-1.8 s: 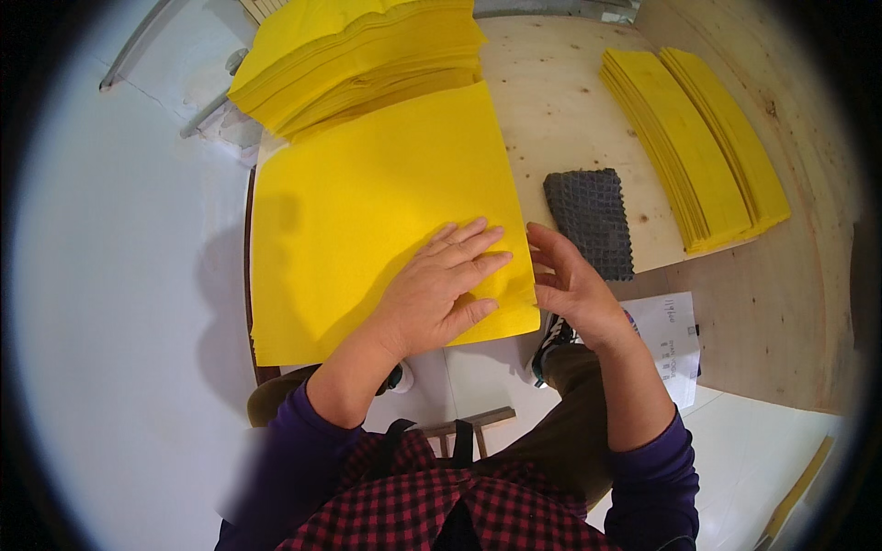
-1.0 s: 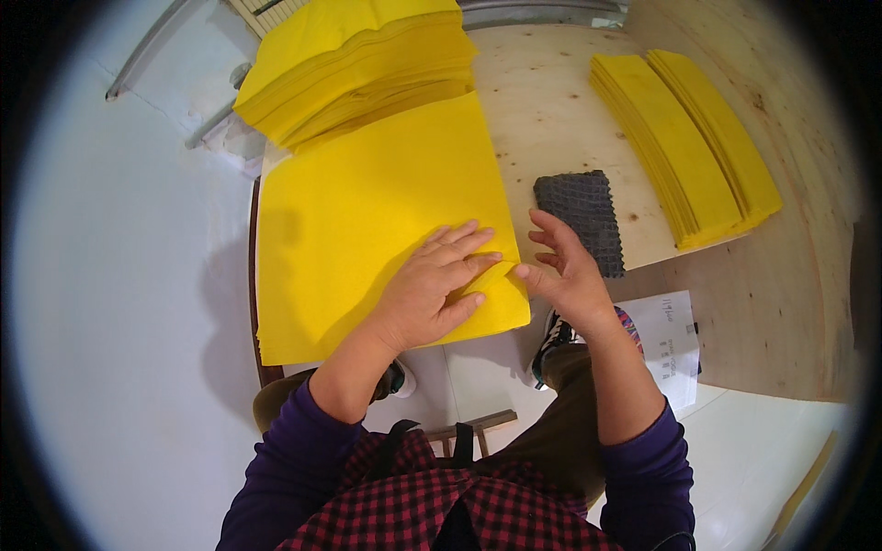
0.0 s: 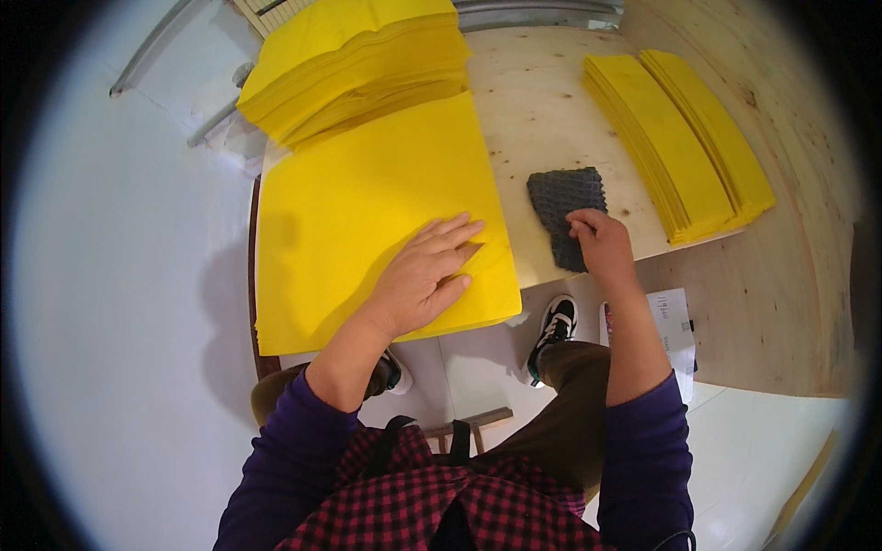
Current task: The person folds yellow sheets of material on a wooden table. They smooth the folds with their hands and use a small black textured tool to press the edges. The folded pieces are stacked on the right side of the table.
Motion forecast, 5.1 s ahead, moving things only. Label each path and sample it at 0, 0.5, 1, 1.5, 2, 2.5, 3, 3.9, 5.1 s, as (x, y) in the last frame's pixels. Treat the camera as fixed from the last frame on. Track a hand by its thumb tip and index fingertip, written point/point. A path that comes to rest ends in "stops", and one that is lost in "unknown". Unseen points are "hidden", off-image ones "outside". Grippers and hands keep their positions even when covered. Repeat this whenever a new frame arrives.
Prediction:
left hand: (467, 281)/(470, 256) (468, 278)/(472, 255) (468, 281)/(480, 249) (467, 290)/(476, 255) (462, 283)/(466, 259) (468, 297)/(481, 255) (460, 286)/(471, 261) (468, 306)/(481, 257) (463, 306)/(480, 255)
right hand: (569, 228)/(572, 221) (514, 288)/(515, 272) (505, 275)/(512, 272) (506, 252)/(514, 250) (506, 282)/(511, 275) (501, 270)/(508, 269) (513, 281)/(515, 270) (497, 272)/(505, 270) (496, 267)/(505, 264)

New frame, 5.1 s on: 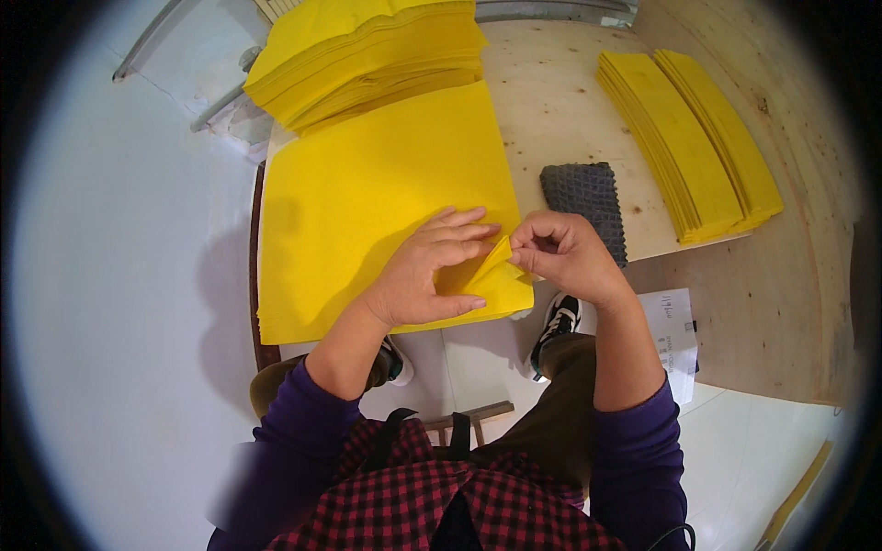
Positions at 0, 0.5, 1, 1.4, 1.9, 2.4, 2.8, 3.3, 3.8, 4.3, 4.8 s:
left hand: (473, 298)/(493, 246) (466, 291)/(490, 235) (457, 277)/(475, 252) (457, 278)/(481, 253) (467, 293)/(489, 249) (455, 281)/(486, 249) (459, 282)/(486, 251) (464, 287)/(489, 250) (472, 303)/(494, 246) (462, 285)/(487, 248) (463, 280)/(486, 248)
right hand: (509, 259)/(518, 256) (502, 247)/(509, 246) (527, 281)/(529, 268) (519, 275)/(524, 268) (510, 257)/(516, 255) (520, 285)/(522, 274) (516, 273)/(523, 268) (512, 265)/(520, 264) (508, 257)/(516, 255) (520, 251)/(525, 245) (521, 285)/(520, 274)

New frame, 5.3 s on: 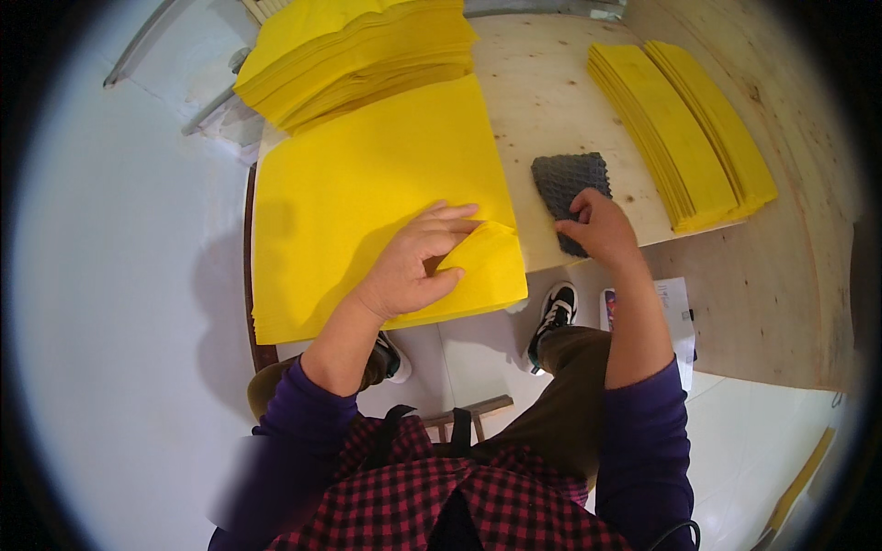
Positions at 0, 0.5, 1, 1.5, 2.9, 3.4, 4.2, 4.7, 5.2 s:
left hand: (457, 272)/(477, 241) (457, 273)/(478, 240) (458, 271)/(469, 248) (462, 277)/(481, 243) (450, 272)/(470, 247) (471, 302)/(485, 241) (452, 277)/(479, 244) stops
right hand: (563, 221)/(578, 218) (575, 215)/(574, 210) (515, 285)/(519, 271) (509, 265)/(515, 261) (512, 272)/(518, 263) (504, 256)/(512, 251) (524, 271)/(524, 257) (512, 266)/(516, 261) (514, 253)/(519, 245)

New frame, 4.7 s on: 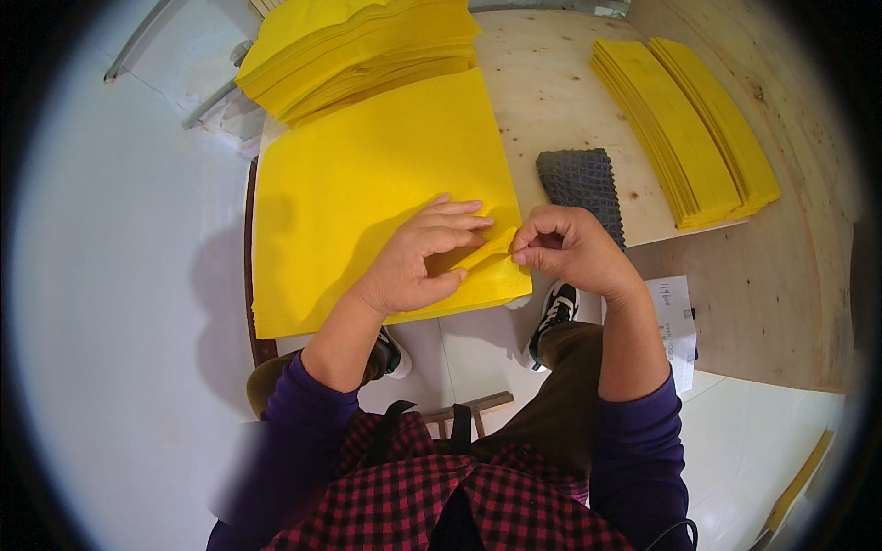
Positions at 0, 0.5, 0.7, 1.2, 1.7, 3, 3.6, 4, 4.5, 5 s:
right hand: (516, 260)/(520, 255) (518, 247)/(523, 239) (525, 271)/(524, 260) (515, 263)/(520, 256) (510, 246)/(514, 241) (509, 249)/(515, 244) (519, 273)/(520, 263) (515, 259)/(519, 255) (508, 251)/(516, 249) (503, 245)/(511, 243)

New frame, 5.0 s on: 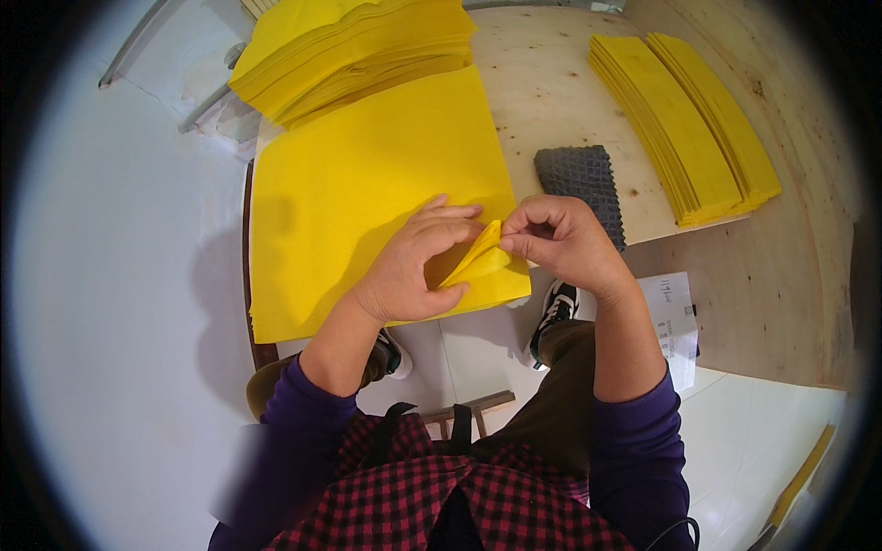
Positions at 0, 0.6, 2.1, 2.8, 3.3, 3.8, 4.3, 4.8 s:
left hand: (461, 286)/(476, 234) (456, 272)/(472, 241) (457, 268)/(460, 248) (456, 267)/(458, 248) (457, 268)/(458, 249) (458, 268)/(466, 246) (467, 282)/(475, 238) (458, 270)/(470, 239)
right hand: (501, 245)/(510, 243) (519, 251)/(525, 242) (568, 203)/(575, 202) (556, 246)/(554, 231) (521, 278)/(519, 267) (516, 267)/(522, 263) (503, 247)/(507, 243) (517, 273)/(517, 262)

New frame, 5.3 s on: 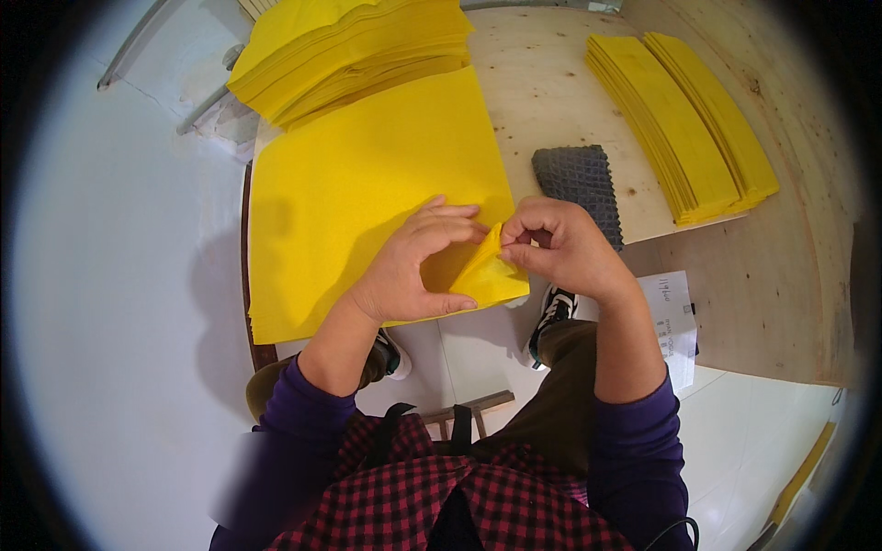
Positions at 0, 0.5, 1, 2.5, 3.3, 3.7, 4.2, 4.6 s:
batch of yellow fabric sheets: (373, 202) (373, 203) (373, 204) (359, 199) (347, 204) (340, 201) (337, 197) (344, 207)
left hand: (468, 295)/(479, 237) (451, 274)/(475, 234) (462, 287)/(479, 240) (475, 276)/(482, 252) (280, 305)/(265, 276) (277, 302)/(269, 287) (253, 278)/(253, 263) (259, 277)/(262, 275)
right hand: (504, 256)/(509, 249) (516, 272)/(516, 261) (508, 262)/(514, 254) (497, 265)/(480, 209) (511, 229)/(497, 221) (519, 223)/(512, 217) (530, 196)/(532, 194) (533, 195)/(534, 194)

